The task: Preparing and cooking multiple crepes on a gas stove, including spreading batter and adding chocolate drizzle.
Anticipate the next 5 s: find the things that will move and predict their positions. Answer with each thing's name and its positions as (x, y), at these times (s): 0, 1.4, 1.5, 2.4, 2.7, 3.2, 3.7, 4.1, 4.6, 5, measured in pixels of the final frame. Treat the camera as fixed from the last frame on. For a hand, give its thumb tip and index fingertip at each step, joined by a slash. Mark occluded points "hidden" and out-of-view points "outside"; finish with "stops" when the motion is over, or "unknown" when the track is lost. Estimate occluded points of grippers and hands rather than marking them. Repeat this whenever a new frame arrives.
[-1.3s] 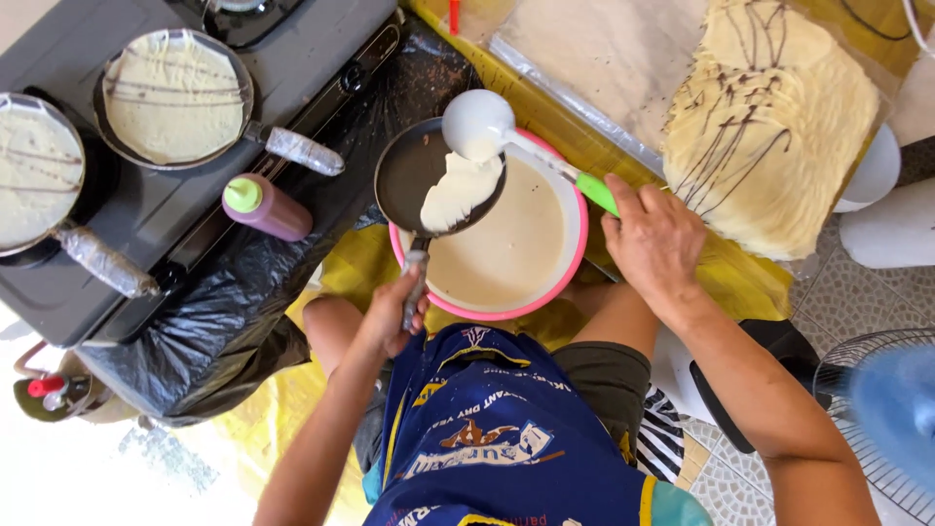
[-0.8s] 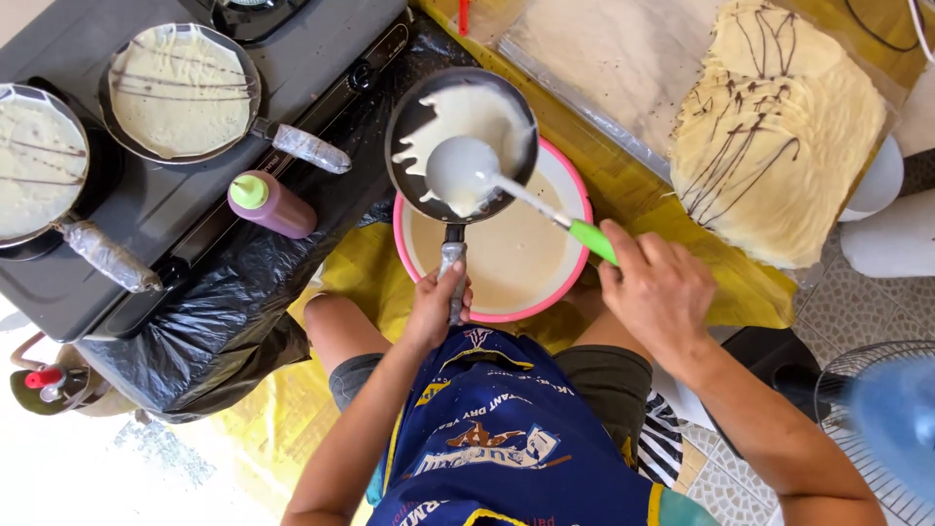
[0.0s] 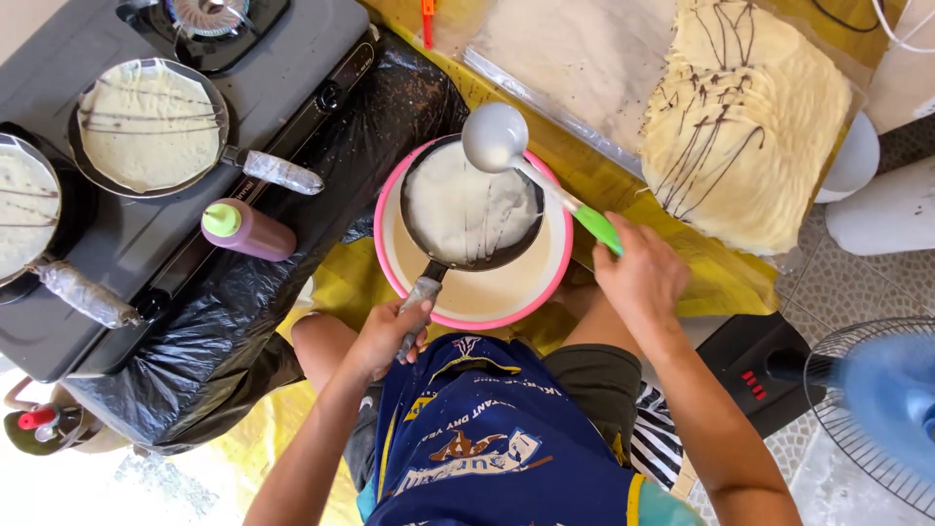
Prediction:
black frying pan with wrapped handle: (470, 203) (459, 203) (460, 203) (257, 57) outside (200, 2) stops
black frying pan with wrapped handle: (150, 127) (150, 127) (150, 127) outside outside outside outside outside outside (227, 265)
ladle with green handle: (549, 184) (538, 291) (538, 293) (554, 298) stops
purple squeeze bottle with green cap: (250, 231) (250, 231) (250, 231) (250, 231) (250, 231) (250, 231) (250, 231) (250, 231) (250, 231) (320, 217)
left hand: (429, 303)/(429, 321) (412, 295)/(392, 298) (416, 300)/(393, 303) (293, 120)/(328, 158) (246, 69)/(268, 90) (235, 119)/(317, 164) (357, 254)/(389, 283) (491, 228)/(481, 201) (239, 418)/(230, 418) (296, 382)/(298, 421)
right hand: (595, 246)/(606, 215) (553, 304)/(555, 296) (546, 307)/(554, 278) (365, 70)/(337, 88) (598, 147)/(562, 140) (740, 154)/(748, 156) (816, 106)/(843, 62) (625, 128)/(620, 142) (259, 265)/(270, 180) (301, 244)/(323, 179)

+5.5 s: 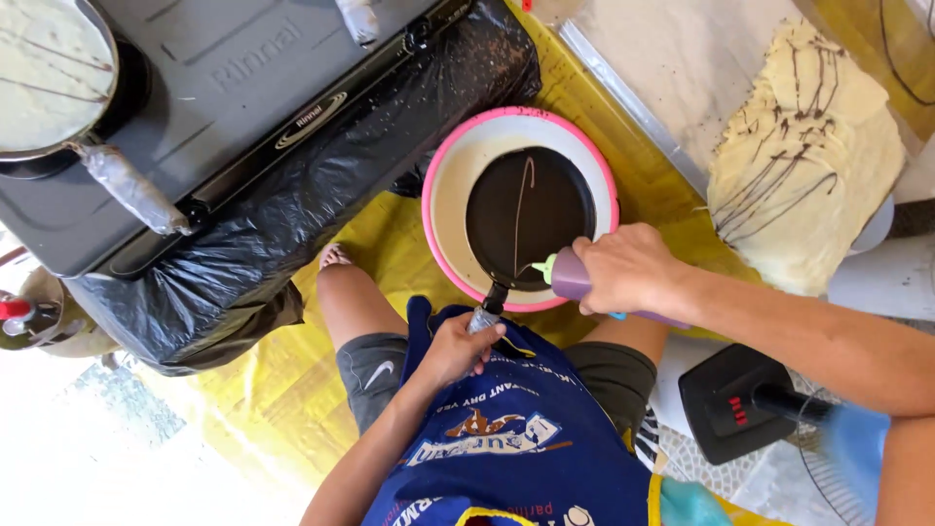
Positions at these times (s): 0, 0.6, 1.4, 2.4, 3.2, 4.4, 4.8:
black frying pan with wrapped handle: (530, 218) (289, 158) (423, 190) (525, 192) (492, 155) (569, 209) (575, 215)
ladle with green handle: (587, 300) (587, 300) (571, 290) (616, 230) (621, 194) (637, 206) (647, 192)
purple squeeze bottle with green cap: (599, 281) (486, 144) (331, 137) stops
left hand: (504, 328)/(493, 334) (373, 324)/(371, 348) (412, 321)/(392, 345) (482, 261)/(472, 283) (484, 279)/(490, 294) (516, 307)/(510, 323) (509, 315)/(504, 331)
right hand: (582, 314)/(586, 257) (463, 176)/(479, 118) (584, 306)/(591, 310) (668, 284)/(671, 256) (696, 260)/(688, 232) (698, 283)/(703, 250) (691, 270)/(710, 240)

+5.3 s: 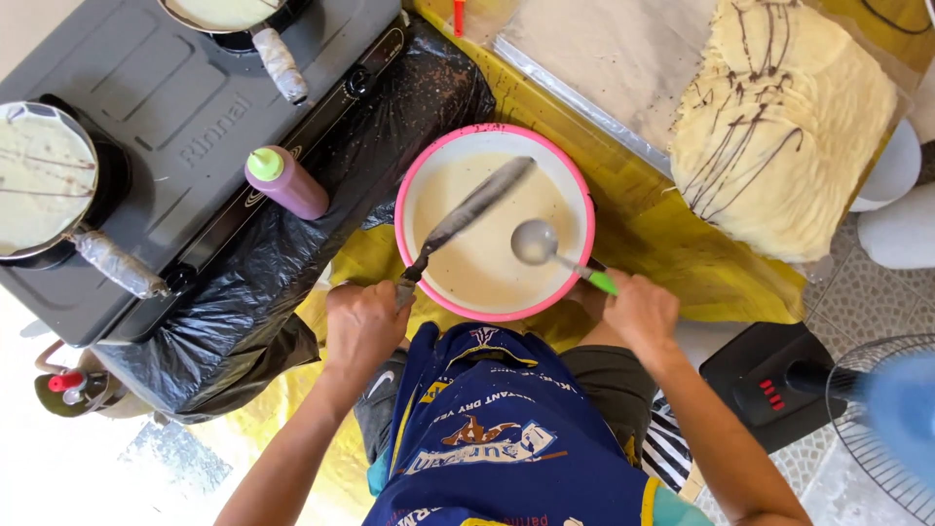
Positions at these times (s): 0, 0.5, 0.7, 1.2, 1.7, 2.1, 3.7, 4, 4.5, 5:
black frying pan with wrapped handle: (479, 203) (483, 221) (478, 217) (463, 234) (220, 104) (2, 198) hidden (16, 143) stops
black frying pan with wrapped handle: (38, 180) (38, 180) (38, 180) (38, 180) (2, 87) (375, 61) (783, 18) outside (326, 149) (397, 165)
ladle with green handle: (570, 264) (560, 294) (557, 294) (561, 298) (565, 303) stops
left hand: (414, 312)/(386, 312) (413, 298)/(408, 305) (413, 296)/(412, 298) (448, 300)/(444, 316) (277, 256)/(295, 269) (100, 265)/(138, 275) (279, 332)/(269, 352) (414, 309)/(399, 293) (453, 295)/(442, 281) (442, 297)/(442, 297)
right hand: (610, 299)/(608, 279) (579, 309)/(575, 295) (569, 309)/(572, 295) (186, 274)/(212, 258) (57, 180)/(36, 198) (482, 197)/(441, 187) (877, 70)/(889, 10) (698, 82)/(727, 59) (484, 262)/(483, 263) (807, 104)/(771, 97)

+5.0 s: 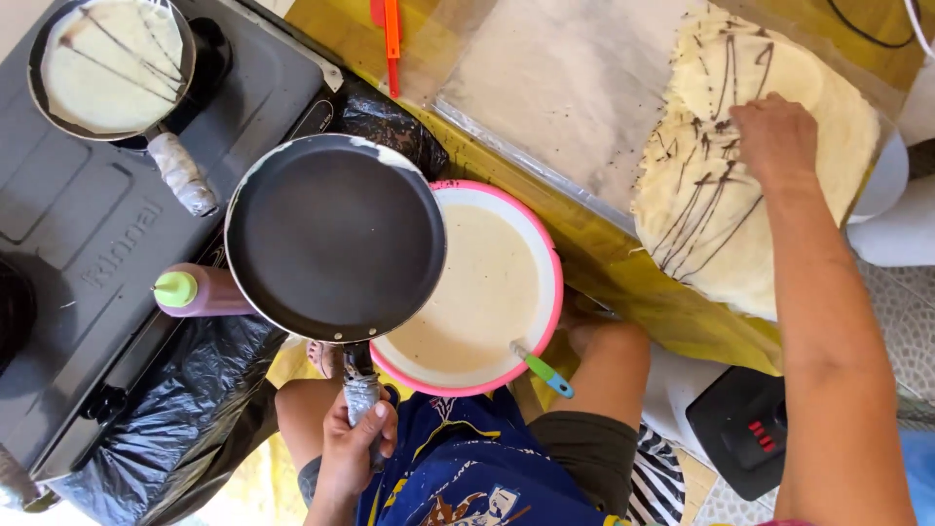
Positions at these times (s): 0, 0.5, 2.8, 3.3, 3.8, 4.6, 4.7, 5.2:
black frying pan with wrapped handle: (336, 238) (242, 258) (79, 368) (165, 313) (289, 234) outside outside outside
red spatula: (389, 56) (389, 56) (389, 56) (377, 25) (402, 72) outside outside outside
left hand: (383, 403)/(386, 400) (329, 438)/(331, 431) (228, 484)/(235, 495) unknown
right hand: (774, 138)/(737, 129) (589, 169)/(573, 148) (370, 136)/(373, 123) (391, 93)/(397, 86) (424, 116)/(432, 81) outside outside outside

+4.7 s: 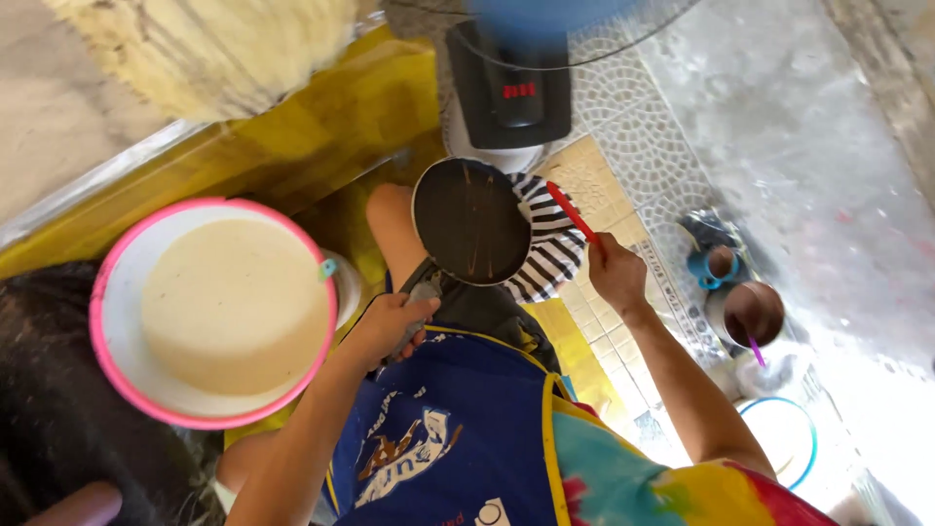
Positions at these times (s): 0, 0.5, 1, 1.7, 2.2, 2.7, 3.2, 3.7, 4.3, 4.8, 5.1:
black frying pan with wrapped handle: (470, 221) (472, 205) (473, 202) (457, 197) (503, 195) (379, 186) (167, 466) (144, 462) (172, 388) (152, 372) (106, 414)
ladle with green handle: (327, 269) (327, 269) (327, 269) (327, 269) (327, 269) (327, 269) (327, 269) (317, 276) (238, 252) (185, 334) (102, 346)
red spatula: (573, 215) (549, 225) (556, 213) (533, 211) (531, 199) (528, 188) outside hidden hidden hidden hidden
left hand: (437, 302)/(426, 321) (448, 299)/(435, 321) (450, 299)/(437, 324) (440, 297)/(437, 313) (435, 298)/(456, 318) (341, 360)/(373, 375) outside (263, 509)/outside (261, 455)/(270, 483) (223, 432)/(254, 436) (201, 459)/(238, 457)
right hand: (589, 245)/(589, 244) (563, 250)/(569, 255) (567, 252)/(572, 254) (544, 251)/(548, 248) (563, 247)/(576, 232) (527, 182)/(533, 171) (26, 243)/outside (357, 278)/(334, 248) (288, 201)/(280, 194) (283, 268)/(238, 269) (222, 271)/(169, 283)

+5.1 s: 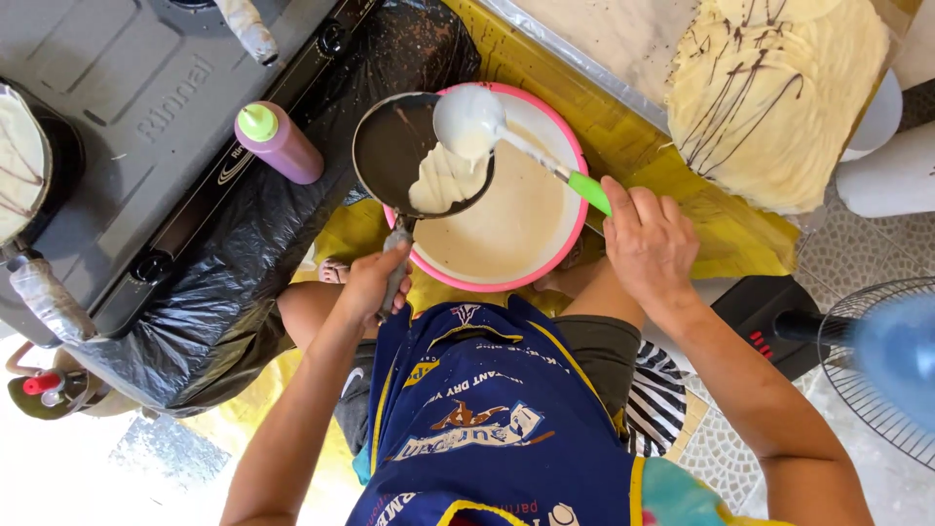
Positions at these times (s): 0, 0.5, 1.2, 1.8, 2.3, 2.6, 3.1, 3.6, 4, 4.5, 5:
black frying pan with wrapped handle: (241, 20) (241, 20) (241, 20) (241, 20) (241, 20) (241, 20) (241, 20) (241, 20) outside outside outside
black frying pan with wrapped handle: (422, 155) (425, 126) (498, 187) (505, 171) (479, 162) (467, 171) (489, 192) (470, 180) (458, 188) outside outside
ladle with green handle: (535, 153) (519, 164) (537, 176) (577, 160) (571, 174) (565, 229) (554, 265) (563, 274) stops
left hand: (405, 244)/(410, 271) (442, 252)/(450, 267) (456, 270)/(448, 289) (462, 279)/(459, 295) (440, 271)/(434, 288) (414, 270)/(384, 282) (402, 272)/(407, 280) (434, 271)/(419, 285) (455, 271)/(455, 290) (288, 20)/(312, 45) outside/(270, 2)
right hand: (615, 213)/(608, 184) (617, 223)/(603, 195) (597, 236)/(598, 202) (646, 238)/(649, 209) (636, 243)/(643, 218) (612, 266)/(616, 246) (586, 287)/(573, 263) (531, 217)/(558, 238) outside/(255, 32) outside (725, 184)/(695, 164)

